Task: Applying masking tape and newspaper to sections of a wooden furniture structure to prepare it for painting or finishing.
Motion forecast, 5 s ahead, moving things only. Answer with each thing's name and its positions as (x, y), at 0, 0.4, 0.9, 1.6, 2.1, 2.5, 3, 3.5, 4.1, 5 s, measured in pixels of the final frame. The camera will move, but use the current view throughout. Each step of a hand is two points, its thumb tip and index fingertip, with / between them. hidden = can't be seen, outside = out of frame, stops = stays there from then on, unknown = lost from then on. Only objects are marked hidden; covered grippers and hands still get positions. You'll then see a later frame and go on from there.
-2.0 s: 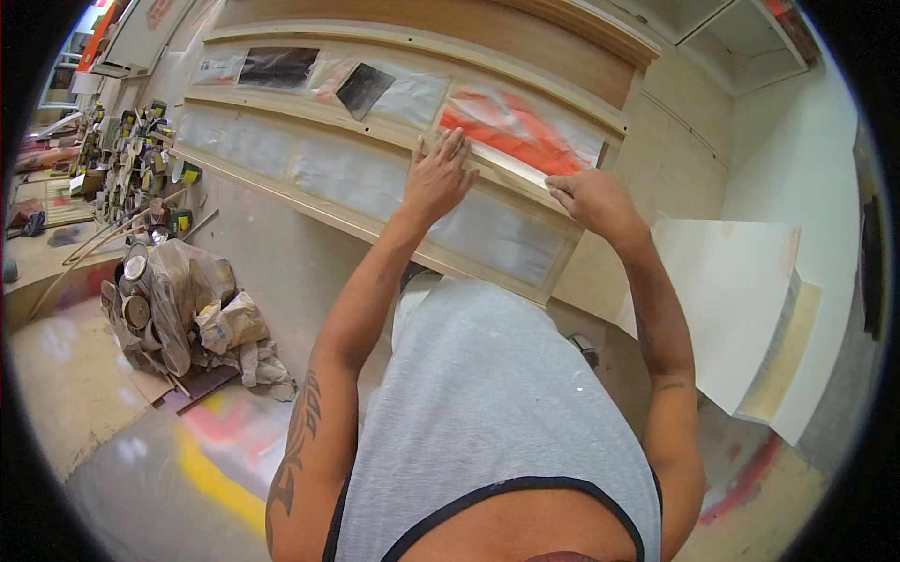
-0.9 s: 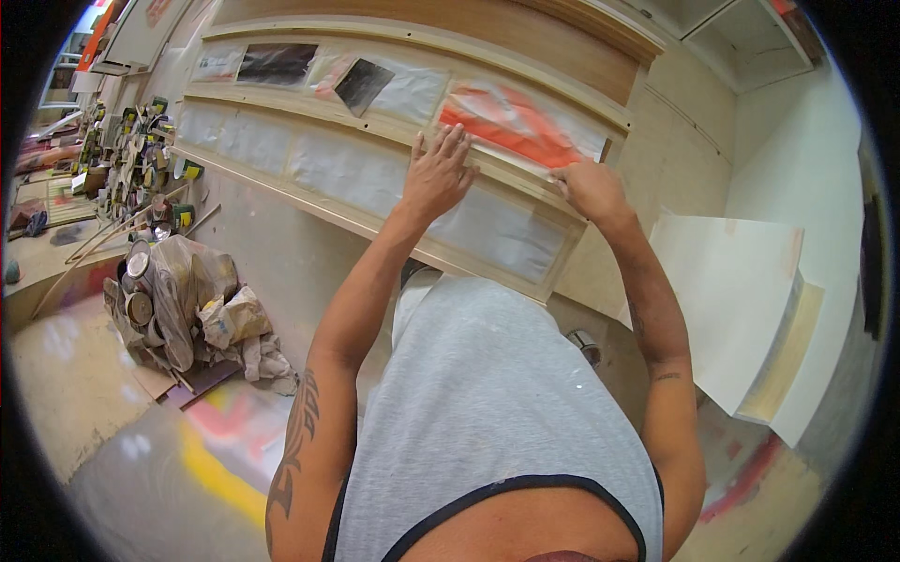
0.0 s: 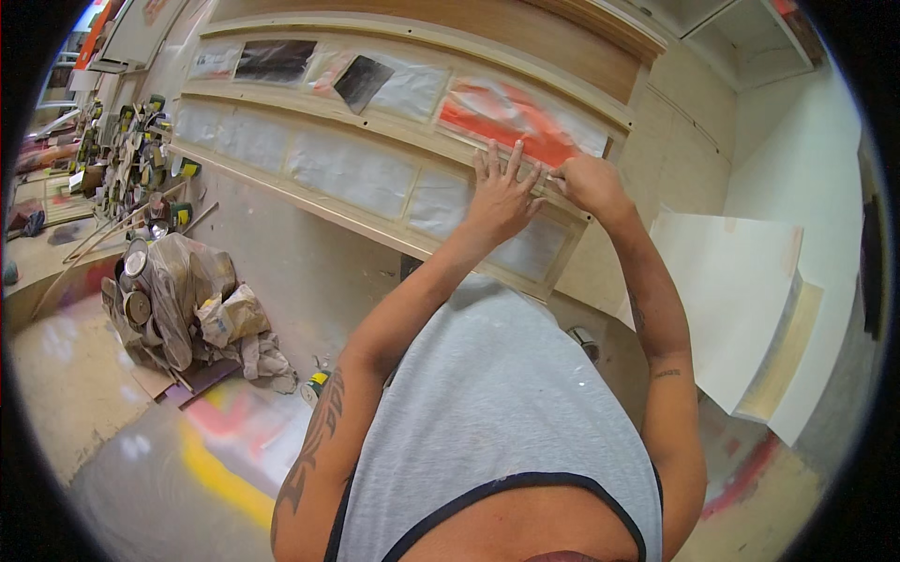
roll of masking tape: (557, 176) (556, 178) (554, 176) (554, 179) (559, 179) (572, 181) (606, 206) (596, 207) stops
left hand: (541, 200)/(538, 163) (458, 156)/(458, 138) (481, 164)/(475, 136) (468, 150)/(455, 125) (535, 194)/(543, 166) (532, 194)/(545, 170) (534, 193)/(544, 169) (550, 202)/(559, 169) unknown
right hand: (561, 181)/(556, 177) (559, 183)/(554, 175) (562, 183)/(554, 176) (557, 181)/(560, 179) (567, 181)/(553, 174) (569, 194)/(560, 171) (596, 211)/(593, 193) (594, 216)/(589, 200) (597, 204)/(591, 200) (598, 210)/(581, 197)

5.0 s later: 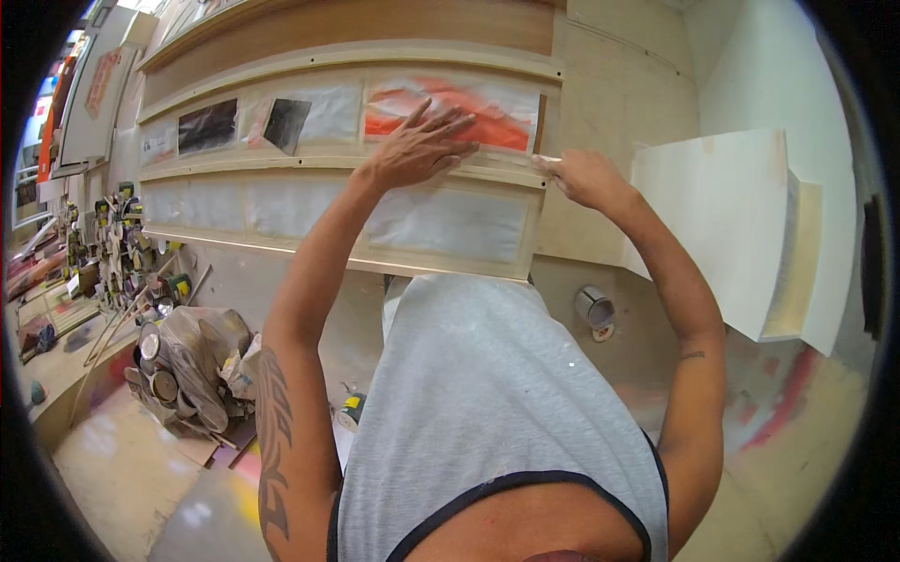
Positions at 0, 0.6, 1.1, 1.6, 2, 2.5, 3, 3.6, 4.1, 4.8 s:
roll of masking tape: (550, 166) (554, 168) (559, 169) (560, 170) (567, 170) (566, 172) (567, 164) (559, 164) stops
dark metal scraper blade: (285, 124) (285, 124) (285, 124) (285, 124) (285, 124) (284, 115) (511, 128) (518, 139) stops
left hand: (460, 160)/(475, 142) (501, 167)/(526, 161) (489, 167)/(509, 157) (506, 173)/(529, 167) (284, 122)/(261, 109) (283, 120)/(269, 114) (507, 129)/(498, 107) (514, 133)/(505, 97) (527, 139)/(510, 100) (526, 140)/(508, 102)
right hand: (556, 171)/(535, 162) (557, 177)/(533, 163) (560, 180)/(539, 162) (557, 182)/(540, 166) (561, 177)/(554, 167) (561, 176)/(557, 169) (557, 169)/(557, 151) (549, 164)/(557, 162) (555, 174)/(567, 171) (552, 173)/(565, 174)

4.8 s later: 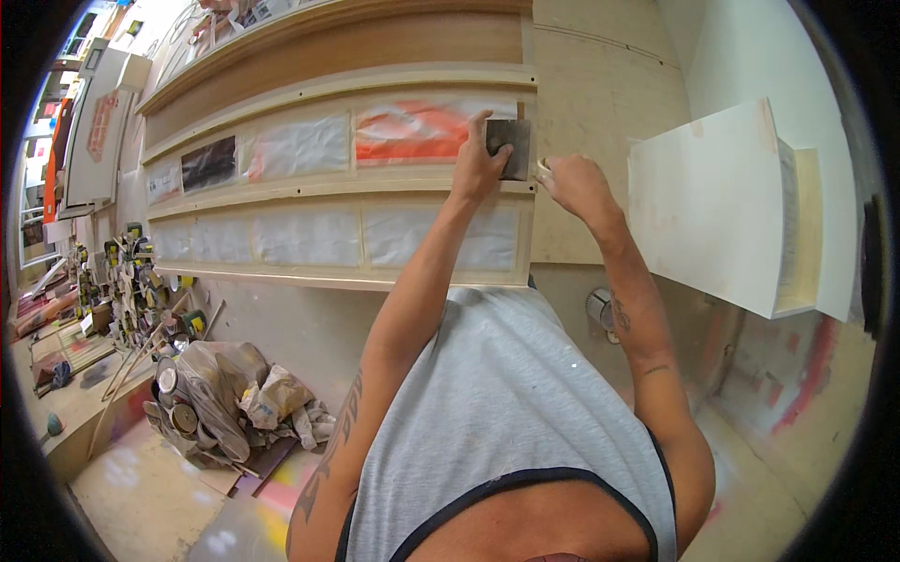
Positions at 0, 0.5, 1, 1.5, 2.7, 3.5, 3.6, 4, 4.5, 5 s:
roll of masking tape: (546, 170) (547, 169) (546, 170) (583, 175) (539, 183) (520, 172) (518, 171) (513, 169) stops
dark metal scraper blade: (508, 148) (506, 148) (508, 149) (507, 147) (407, 144) stops
left hand: (511, 148)/(489, 113) (510, 145)/(488, 112) (511, 146)/(490, 113) (512, 145)/(490, 110) (522, 155)/(520, 151) (515, 97)/(510, 94) stops
right hand: (540, 177)/(553, 177) (542, 176)/(554, 173) (542, 177)/(552, 174) (567, 194)/(576, 192) (535, 194)/(535, 181) (509, 183)/(520, 169) (511, 184)/(518, 172) (510, 174)/(512, 179) stops

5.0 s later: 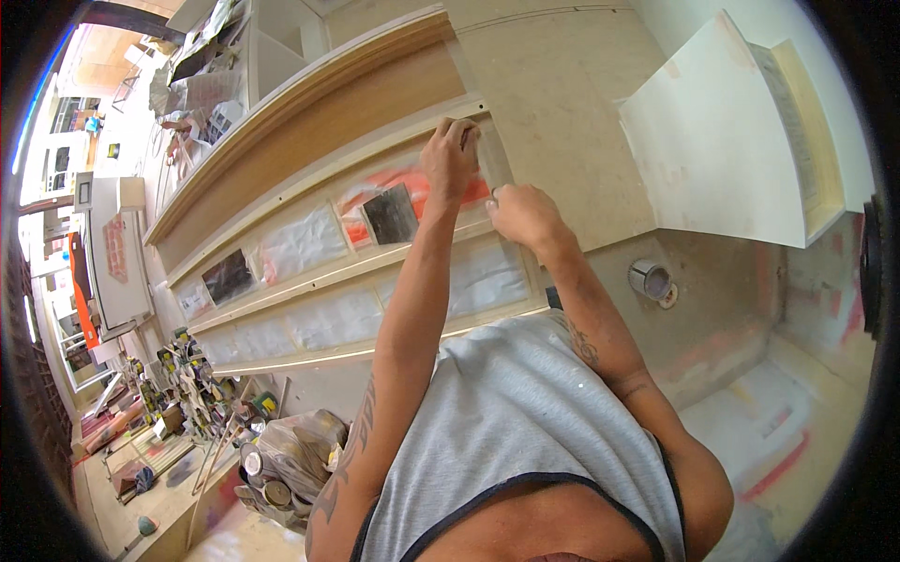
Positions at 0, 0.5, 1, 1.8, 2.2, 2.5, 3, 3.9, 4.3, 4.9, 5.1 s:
roll of masking tape: (494, 201) (492, 200) (492, 198) (492, 195) (492, 197) (489, 198) (488, 198) (518, 217) (522, 217) (513, 216) (515, 218)
left hand: (476, 130)/(473, 127) (478, 132)/(474, 127) (479, 131)/(474, 127) (481, 129)/(475, 123) (473, 130)/(469, 124) (483, 165)/(486, 139) (482, 185)/(483, 148) unknown
right hand: (490, 205)/(503, 209) (488, 202)/(503, 207) (489, 200)/(504, 206) (489, 198)/(505, 203) (488, 197)/(503, 202) (485, 197)/(502, 202) (485, 197)/(501, 200) (503, 218)/(512, 193) (505, 217)/(517, 202) (500, 218)/(518, 213) (501, 220)/(518, 213)

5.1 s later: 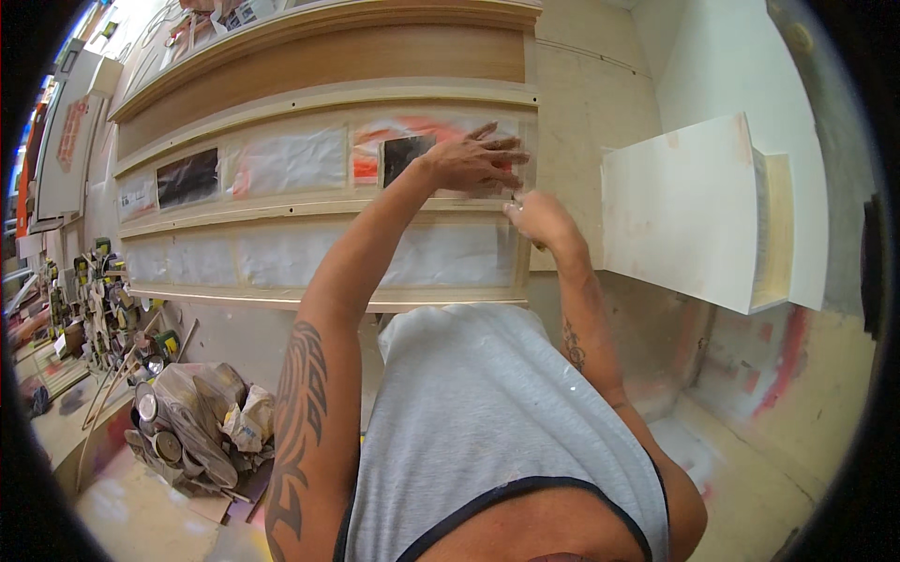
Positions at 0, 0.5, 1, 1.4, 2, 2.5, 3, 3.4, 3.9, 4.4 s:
roll of masking tape: (516, 209) (511, 209) (509, 206) (507, 206) (509, 205) (505, 204) (509, 207) (507, 208) (529, 226) (522, 228)
dark metal scraper blade: (406, 160) (406, 160) (406, 160) (406, 160) (406, 160) (406, 160) (408, 166) (506, 163) (520, 174) (520, 173)
left hand: (501, 195)/(521, 184) (499, 187)/(517, 175) (502, 165)/(509, 141) (502, 156)/(507, 133) (510, 136)/(508, 110) (511, 156)/(518, 122) (411, 171)/(380, 133) (497, 158)/(498, 144) (516, 174)/(522, 155) (519, 175)/(527, 153)
right hand: (505, 206)/(518, 206) (503, 210)/(514, 210) (504, 209)/(512, 211) (502, 211)/(511, 209) (505, 213)/(512, 213) (498, 208)/(508, 205) (500, 211)/(511, 203) (499, 211)/(509, 202) (524, 224)/(536, 223) (522, 216)/(516, 225)

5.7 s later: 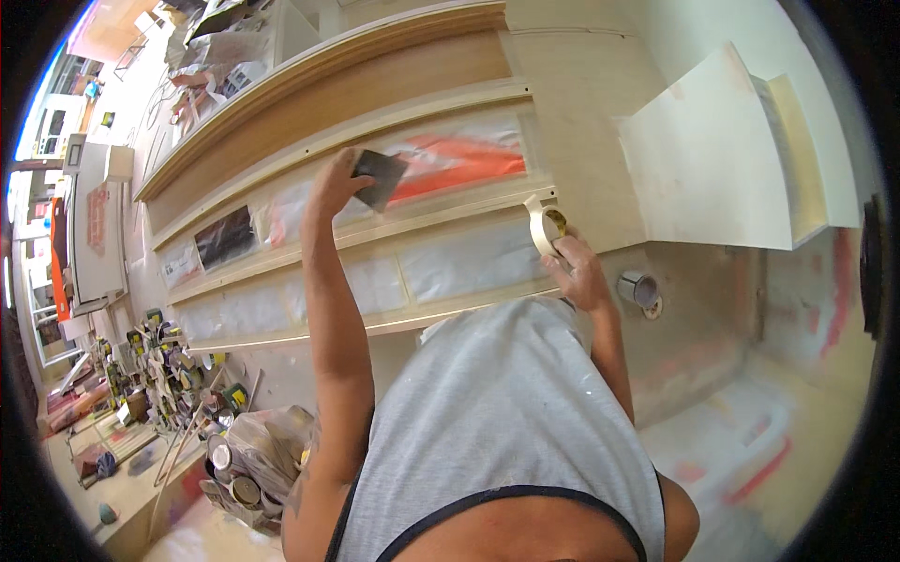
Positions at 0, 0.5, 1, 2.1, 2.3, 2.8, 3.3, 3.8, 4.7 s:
roll of masking tape: (548, 230) (564, 209) (551, 191) (580, 194) (569, 190) (554, 188) (548, 183) (534, 171) (523, 166)
dark metal scraper blade: (377, 178) (352, 190) (352, 190) (349, 192) (360, 186) stops
left hand: (370, 181)/(360, 159) (476, 192)/(458, 151) (474, 191)/(452, 151) (363, 219)/(333, 196) (459, 188)/(449, 174) (530, 149)/(526, 157) (520, 116)/(512, 121) (522, 113)/(512, 111) (522, 107)/(508, 108)
right hand: (548, 260)/(553, 249) (563, 233)/(566, 228) (557, 216)/(558, 208) (581, 215)/(581, 211) (573, 211)/(572, 207) (553, 204)/(552, 181) (539, 187)/(545, 165) (536, 180)/(535, 176) (531, 177)/(529, 178)

